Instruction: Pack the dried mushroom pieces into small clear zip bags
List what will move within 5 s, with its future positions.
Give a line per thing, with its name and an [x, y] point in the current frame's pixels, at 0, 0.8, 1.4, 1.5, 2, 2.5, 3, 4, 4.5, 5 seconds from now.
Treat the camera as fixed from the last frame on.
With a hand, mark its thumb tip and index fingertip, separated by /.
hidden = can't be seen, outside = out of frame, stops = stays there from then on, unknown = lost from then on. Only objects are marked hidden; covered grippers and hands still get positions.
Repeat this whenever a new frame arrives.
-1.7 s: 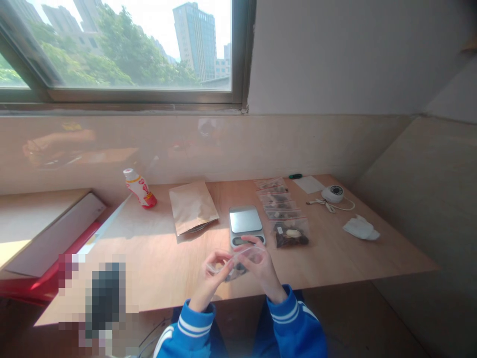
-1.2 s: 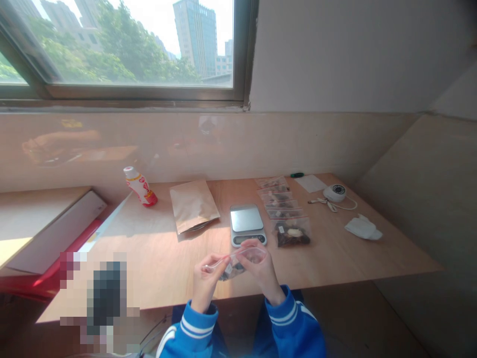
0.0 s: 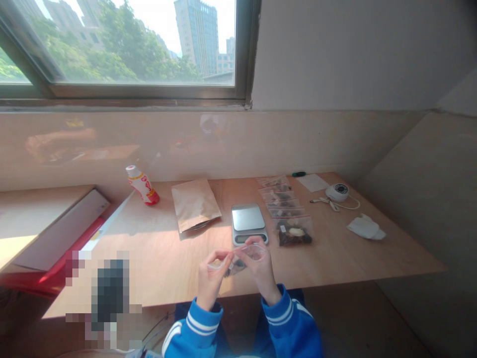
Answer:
clear zip bag for dried mushrooms: [237, 262] [246, 263] [257, 261] [280, 255] [295, 238] [293, 238] stops
left hand: [231, 255]/[231, 258] [226, 247]/[239, 257] [226, 240]/[243, 250] [222, 242]/[242, 249] [208, 253]/[215, 249] [208, 255]/[210, 249] [207, 255]/[211, 249] [195, 235]/[187, 221] [185, 210]/[186, 204] [192, 212]/[175, 203]
right hand: [237, 250]/[247, 244] [271, 240]/[257, 239] [289, 236]/[271, 238] [305, 231]/[287, 233] [306, 230]/[324, 223] [308, 232]/[304, 226] stops

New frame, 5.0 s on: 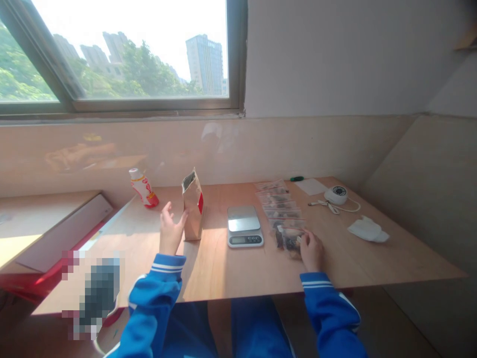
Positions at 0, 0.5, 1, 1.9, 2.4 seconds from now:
clear zip bag for dried mushrooms: [288, 241] [289, 243] [272, 248] [233, 244] [241, 251]
brown paper pouch with red label: [193, 207] [209, 209] [207, 219] [207, 226] [207, 226]
left hand: [187, 210]/[171, 203] [205, 217]/[202, 212] [198, 231]/[189, 228] [231, 240]/[236, 244] [234, 250]/[238, 262]
right hand: [306, 236]/[301, 230] [309, 236]/[307, 232] [271, 234]/[273, 230] [229, 246]/[231, 250] [254, 237]/[255, 239]

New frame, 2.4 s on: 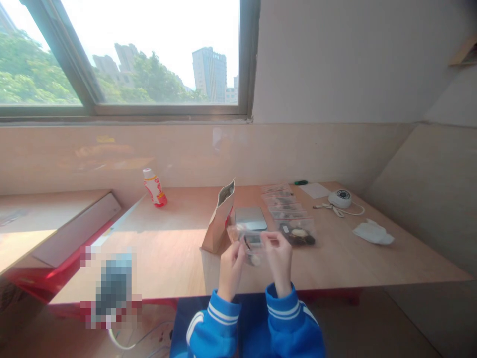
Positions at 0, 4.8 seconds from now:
clear zip bag for dried mushrooms: [252, 247] [227, 237]
left hand: [245, 245]/[249, 257] [223, 238]/[229, 233]
right hand: [264, 233]/[264, 236] [223, 195]/[216, 191]

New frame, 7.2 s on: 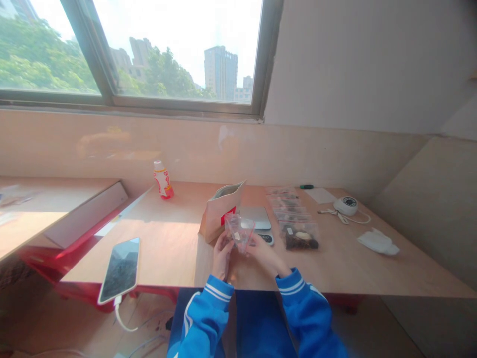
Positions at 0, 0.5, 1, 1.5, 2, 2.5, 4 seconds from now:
dark dried mushroom piece: hidden hidden hidden [244, 193] [231, 175] hidden hidden
right hand: [239, 246]/[235, 234] [241, 240]/[237, 235] [249, 229]/[247, 227] [246, 197]/[242, 192] [233, 177]/[228, 170] [233, 192]/[224, 183] [234, 191]/[229, 186]

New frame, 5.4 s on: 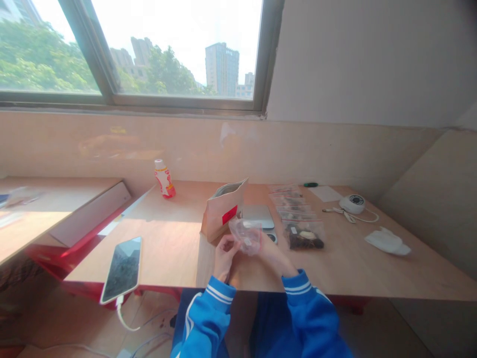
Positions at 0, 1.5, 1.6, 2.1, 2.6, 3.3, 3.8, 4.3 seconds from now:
clear zip bag for dried mushrooms: [247, 237] [246, 237] [246, 237] [247, 240] [247, 238] [259, 249] [260, 257] [258, 267]
left hand: [241, 243]/[237, 240] [237, 241]/[235, 236] [237, 241]/[235, 236] [238, 242]/[236, 237] [237, 241]/[235, 238] [246, 253]/[246, 243] [243, 227]/[243, 226] [238, 233]/[236, 235]
right hand: [243, 241]/[242, 236] [226, 189]/[218, 183] [226, 190]/[217, 184] [231, 190]/[226, 179] [258, 191]/[252, 189] [275, 229]/[269, 233] [267, 234]/[259, 237] [263, 238]/[258, 244]

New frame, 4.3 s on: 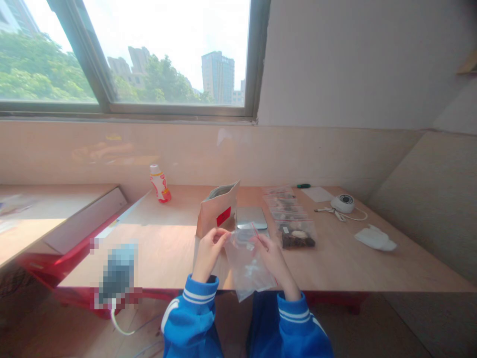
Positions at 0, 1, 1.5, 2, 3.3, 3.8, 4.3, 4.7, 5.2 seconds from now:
clear zip bag for dried mushrooms: [248, 265] [190, 285] [174, 248] stops
clear zip bag for dried mushrooms: [297, 235] [297, 235] [300, 236] [291, 223] [237, 254] [238, 254] [238, 250] [256, 241] [242, 237]
left hand: [230, 233]/[229, 236] [187, 262]/[185, 255] [169, 236]/[161, 229] [181, 255]/[186, 246] [239, 245]/[234, 253] [241, 247]/[238, 258] [244, 247]/[241, 256] [239, 246]/[249, 263] [228, 245]/[237, 234]
right hand: [254, 238]/[250, 244] [277, 236]/[279, 229] [290, 242]/[289, 241] [301, 232]/[303, 232] [248, 245]/[244, 247] [241, 250]/[240, 255] [248, 238]/[247, 242] [280, 227]/[278, 228] [264, 227]/[260, 229]

